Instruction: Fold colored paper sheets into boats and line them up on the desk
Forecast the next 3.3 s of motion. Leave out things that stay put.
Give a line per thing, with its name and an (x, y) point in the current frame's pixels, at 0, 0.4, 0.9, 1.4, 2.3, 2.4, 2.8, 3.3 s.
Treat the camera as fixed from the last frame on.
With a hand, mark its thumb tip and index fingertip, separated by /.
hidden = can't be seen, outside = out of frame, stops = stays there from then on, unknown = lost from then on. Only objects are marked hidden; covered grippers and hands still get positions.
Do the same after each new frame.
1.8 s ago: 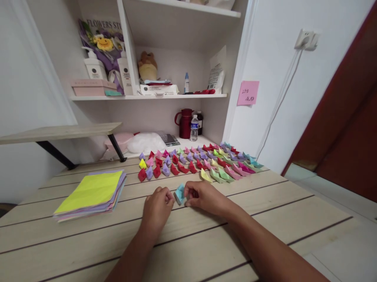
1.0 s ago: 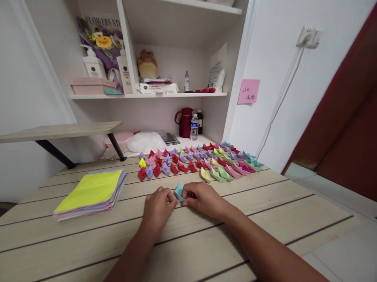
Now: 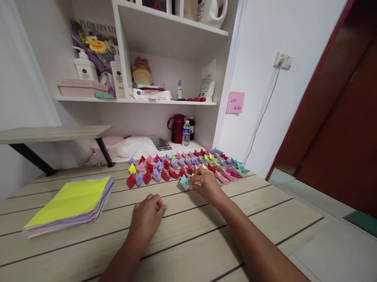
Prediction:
left hand: (162, 207)/(161, 211) (163, 207)/(162, 211) (163, 207)/(162, 211) (163, 207)/(162, 212) (157, 208)/(160, 211) (158, 208)/(161, 211) (157, 211)/(161, 214) (70, 193)/(74, 185)
right hand: (190, 188)/(189, 187) (192, 189)/(190, 190) (196, 188)/(192, 187) (210, 169)/(202, 165) (167, 215)/(166, 216) (167, 216)/(166, 217) (168, 219)/(168, 222) (168, 217)/(168, 222)

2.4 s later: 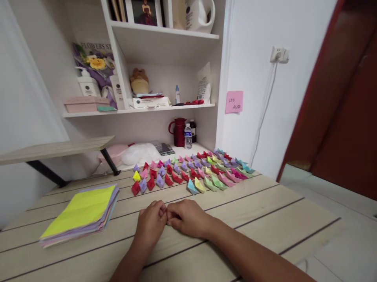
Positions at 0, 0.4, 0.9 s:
left hand: (163, 214)/(166, 217) (161, 218)/(165, 220) (81, 203)/(85, 195)

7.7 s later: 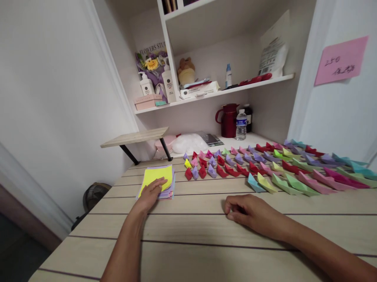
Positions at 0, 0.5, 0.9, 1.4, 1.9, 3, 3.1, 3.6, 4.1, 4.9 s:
yellow paper sheet: (157, 177) (157, 177) (157, 177) (158, 177) (157, 178) (224, 215) (224, 214) (217, 218) outside (293, 269)
right hand: (231, 216)/(230, 218) (231, 217)/(230, 218) (231, 216)/(230, 218) (231, 217)/(230, 218) (231, 217)/(231, 218) (244, 175)/(241, 183) (248, 173)/(245, 182) (235, 241)/(220, 213) outside outside/(330, 239)

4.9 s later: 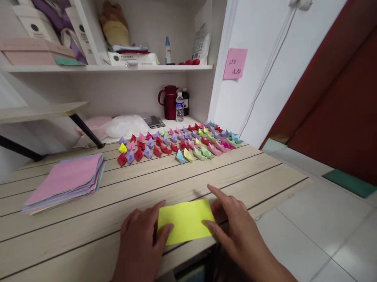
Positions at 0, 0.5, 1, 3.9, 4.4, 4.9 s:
yellow paper sheet: (186, 221) (185, 217) (185, 222) (198, 233) (189, 221) (188, 219)
left hand: (167, 224)/(165, 206) (194, 249)/(194, 220) (185, 253)/(188, 230) unknown
right hand: (211, 220)/(211, 188) (204, 231)/(189, 220) (209, 227)/(202, 226) (164, 226)/(167, 225) (188, 244)/(166, 211) (211, 252)/(191, 235)

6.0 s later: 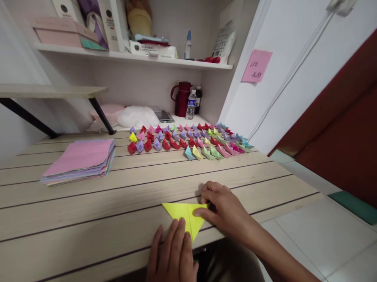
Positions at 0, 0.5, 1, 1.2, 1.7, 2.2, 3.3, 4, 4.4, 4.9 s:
yellow paper sheet: (187, 216) (187, 213) (189, 213) (188, 213) (191, 222) (190, 226) (171, 186) stops
left hand: (188, 252)/(190, 235) (186, 240)/(197, 222) (184, 240)/(195, 220) unknown
right hand: (195, 211)/(204, 208) (214, 191)/(210, 180) (209, 250)/(201, 219) (214, 238)/(207, 211) (221, 242)/(209, 231) (238, 211)/(223, 205) (179, 159)/(163, 155) (183, 163)/(167, 155) (183, 161)/(168, 156) (181, 164)/(171, 155)

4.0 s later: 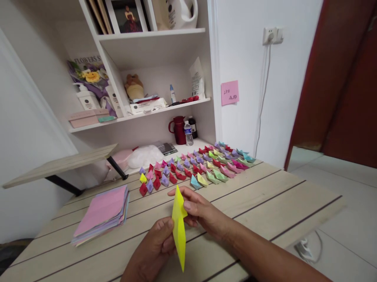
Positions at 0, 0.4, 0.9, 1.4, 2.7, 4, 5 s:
yellow paper sheet: (180, 224) (182, 226) (182, 226) (185, 226) (184, 215) (200, 258) (197, 258)
left hand: (175, 217)/(180, 239) (179, 220)/(182, 242) (179, 220)/(177, 244) (180, 221)/(178, 245) (175, 211)/(177, 232) (185, 263)/(190, 239) unknown
right hand: (183, 204)/(171, 197) (183, 200)/(173, 197) (183, 204)/(175, 196) (184, 203)/(176, 195) (179, 217)/(176, 192) (211, 249)/(202, 242) outside/(200, 255)

